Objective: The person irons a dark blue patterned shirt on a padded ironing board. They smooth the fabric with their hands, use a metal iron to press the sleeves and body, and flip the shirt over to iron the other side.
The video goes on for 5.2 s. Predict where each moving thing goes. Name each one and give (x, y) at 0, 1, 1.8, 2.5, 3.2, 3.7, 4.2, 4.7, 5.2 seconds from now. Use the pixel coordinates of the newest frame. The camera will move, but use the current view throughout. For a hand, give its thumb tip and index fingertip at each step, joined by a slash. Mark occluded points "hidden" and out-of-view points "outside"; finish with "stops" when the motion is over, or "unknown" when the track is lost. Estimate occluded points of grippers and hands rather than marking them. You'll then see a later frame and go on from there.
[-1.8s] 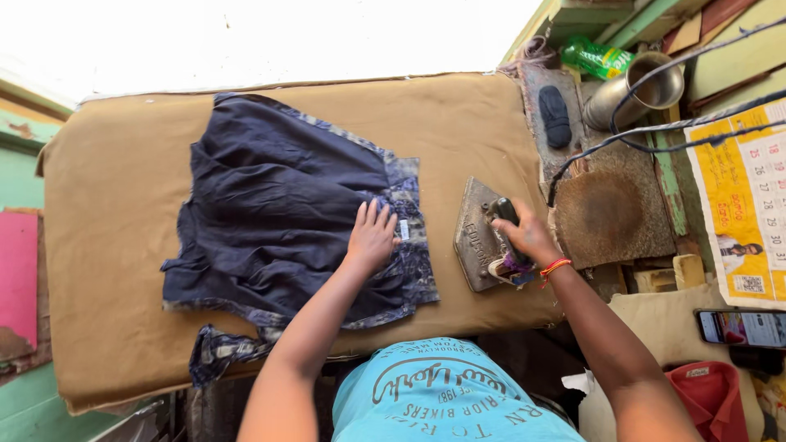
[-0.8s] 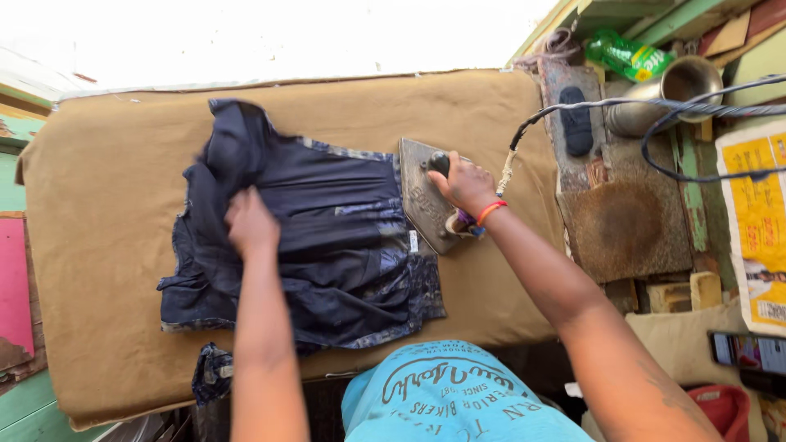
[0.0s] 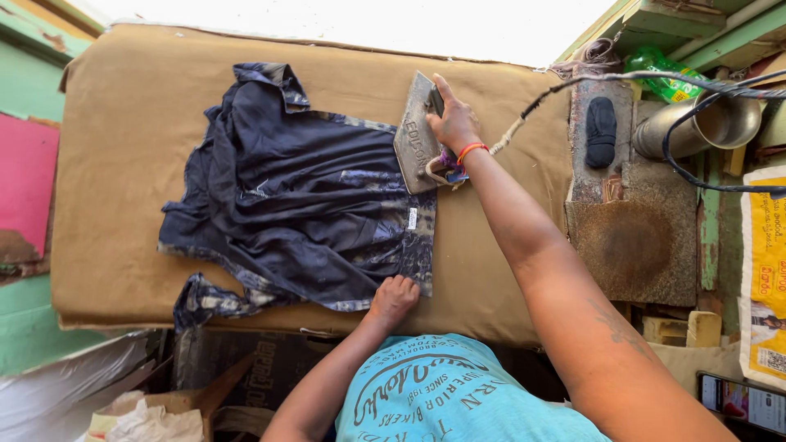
dark blue patterned shirt: (295, 203) (297, 186) (310, 185) (313, 177) (307, 176) (310, 187) (305, 180) (298, 191) (295, 196)
metal iron with black handle: (426, 138) (430, 205) (438, 259) (439, 240) (438, 150) (424, 108) (438, 118) (540, 226) (607, 237)
left hand: (410, 292)/(409, 292) (404, 316)/(414, 297) (331, 302)/(327, 298) (311, 190)/(312, 172) (326, 225)/(319, 202) (428, 278)/(429, 271) (426, 286)/(425, 279) (419, 288)/(421, 270) (420, 279)/(426, 266)
right hand: (428, 118)/(438, 73) (441, 187)/(455, 149) (458, 255)/(456, 218) (457, 236)/(460, 199) (454, 128)/(442, 93) (419, 83)/(429, 41) (437, 86)/(444, 48) (545, 209)/(551, 177) (619, 224)/(640, 201)

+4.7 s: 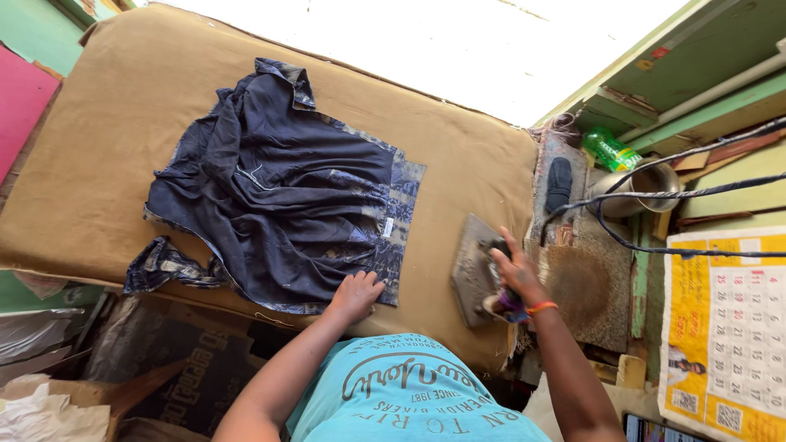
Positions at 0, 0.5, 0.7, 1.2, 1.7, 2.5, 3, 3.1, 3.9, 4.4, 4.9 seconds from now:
dark blue patterned shirt: (280, 194) (275, 199) (289, 203) (260, 179) (219, 186) (115, 275) (98, 262) (90, 256) outside (121, 136) (106, 144)
metal iron with black handle: (488, 273) (541, 294) (538, 281) stops
left hand: (371, 309)/(377, 292) (373, 302)/(381, 291) (367, 307)/(379, 299) (202, 300)/(209, 294) (198, 239)/(203, 251) outside outside outside outside (169, 252)/(164, 232) (242, 235)/(246, 229)
right hand: (493, 252)/(502, 228) (551, 278)/(568, 261) (473, 270)/(470, 267) (340, 182)/(334, 170) (263, 157)/(267, 139) (242, 149)/(237, 134) (209, 143)/(207, 137) (269, 124)/(264, 120) (518, 190)/(519, 188) (390, 240)/(392, 221) (330, 195)/(334, 190)

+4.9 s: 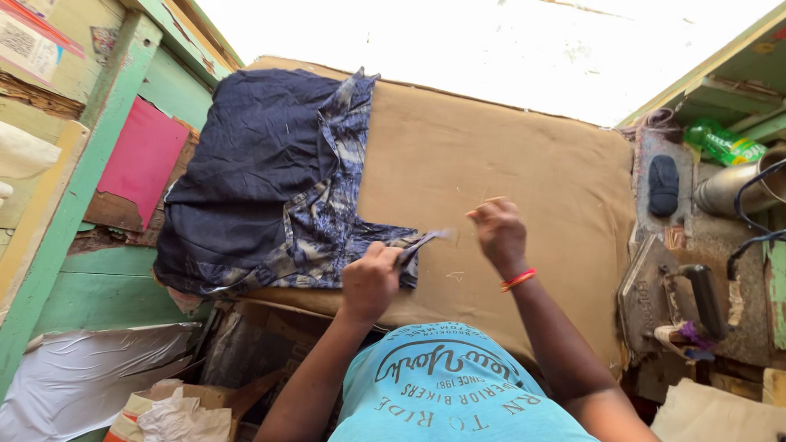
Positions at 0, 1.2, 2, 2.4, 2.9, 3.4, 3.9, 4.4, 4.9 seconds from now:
dark blue patterned shirt: (280, 184) (288, 185) (273, 194) (280, 195) (296, 69) (299, 176) (298, 172) (312, 173) (325, 183)
left hand: (397, 257)/(400, 251) (428, 231)/(425, 225) (344, 297)/(351, 303) (266, 275)/(272, 277) (175, 80)/(177, 82) (284, 261)/(272, 262) (386, 256)/(388, 228) (445, 330)/(465, 306) (470, 261)/(453, 235)
right hand: (468, 215)/(472, 210) (501, 223)/(501, 214) (419, 278)/(413, 269) (434, 291)/(429, 281) (423, 142)/(422, 130) (441, 239)/(437, 225) (460, 256)/(456, 239) (491, 262)/(485, 244) (518, 282)/(504, 262)

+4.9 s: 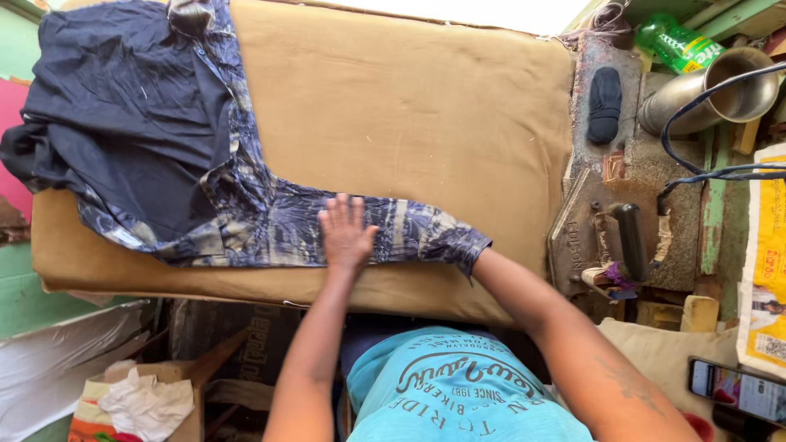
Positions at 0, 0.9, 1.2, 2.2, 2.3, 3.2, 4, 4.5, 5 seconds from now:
dark blue patterned shirt: (184, 160) (214, 147) (220, 136) (208, 148) (203, 141) (210, 190) (207, 188) (200, 175) (197, 171)
metal iron with black handle: (602, 239) (602, 239) (602, 239) (602, 239) (602, 239) (602, 239) (440, 233) (313, 234) (274, 238)
left hand: (371, 223)/(350, 196) (462, 239)/(474, 208) (460, 236)/(468, 199) (446, 240)/(446, 200) (400, 231)/(398, 196) (375, 277)/(358, 248) (234, 248)/(246, 249) (231, 233)/(233, 238) (201, 236)/(214, 248)
right hand: (410, 247)/(397, 226) (501, 234)/(499, 221) (493, 244)/(483, 235) (455, 215)/(474, 191) (452, 220)/(476, 191) (536, 219)/(551, 193) (417, 228)/(435, 228) (278, 239)/(300, 224) (233, 249)/(257, 231)

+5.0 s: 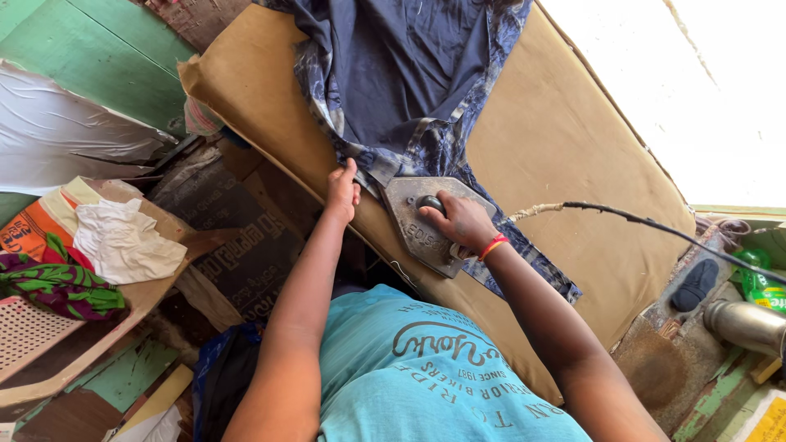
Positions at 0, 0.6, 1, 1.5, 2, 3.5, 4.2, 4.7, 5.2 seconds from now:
dark blue patterned shirt: (405, 110) (408, 72) (359, 59) (341, 83) (371, 89) (432, 162) (459, 172) (440, 153) (394, 118)
metal iron with black handle: (436, 221) (416, 207) (430, 201) (447, 189) (491, 185) (558, 313) (578, 309) (576, 309) (592, 336)
left hand: (351, 159)/(350, 177) (379, 97)/(386, 89) (403, 85)/(398, 82) (331, 42)/(333, 27) (436, 158)/(444, 146) (548, 320)/(561, 299) (589, 320)/(593, 295) (587, 327)/(597, 302) (588, 348)/(610, 322)
right hand: (422, 211)/(438, 208) (397, 207)/(421, 200) (420, 193)/(431, 203) (438, 190)/(452, 187) (500, 273)/(521, 265) (573, 322)/(569, 331) (569, 349)/(559, 355) (554, 342)/(548, 345) (613, 380)/(615, 382)

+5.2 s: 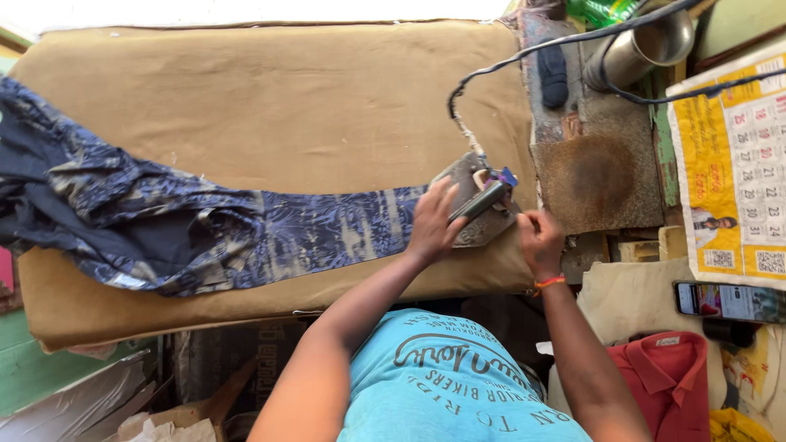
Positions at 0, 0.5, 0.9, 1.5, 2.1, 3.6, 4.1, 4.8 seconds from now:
dark blue patterned shirt: (184, 221) (184, 221) (163, 244) (168, 249) (75, 318) (204, 214) (192, 216) (184, 215)
metal iron with black handle: (475, 203) (463, 207) (425, 201) (403, 136) (430, 127) (357, 213) (305, 204) (273, 187)
left hand: (463, 225)/(454, 191) (281, 317)/(264, 295) (189, 305)/(191, 309) (150, 316)/(159, 308) outside (257, 201)/(250, 173) (238, 198)/(231, 157) (212, 261)/(214, 250)
right hand: (516, 220)/(521, 219) (444, 214)/(459, 194) (412, 184)/(420, 161) (386, 160)/(386, 115) (462, 264)/(451, 254) (357, 209)/(366, 188) (289, 203)/(292, 180) (269, 178)/(263, 153)

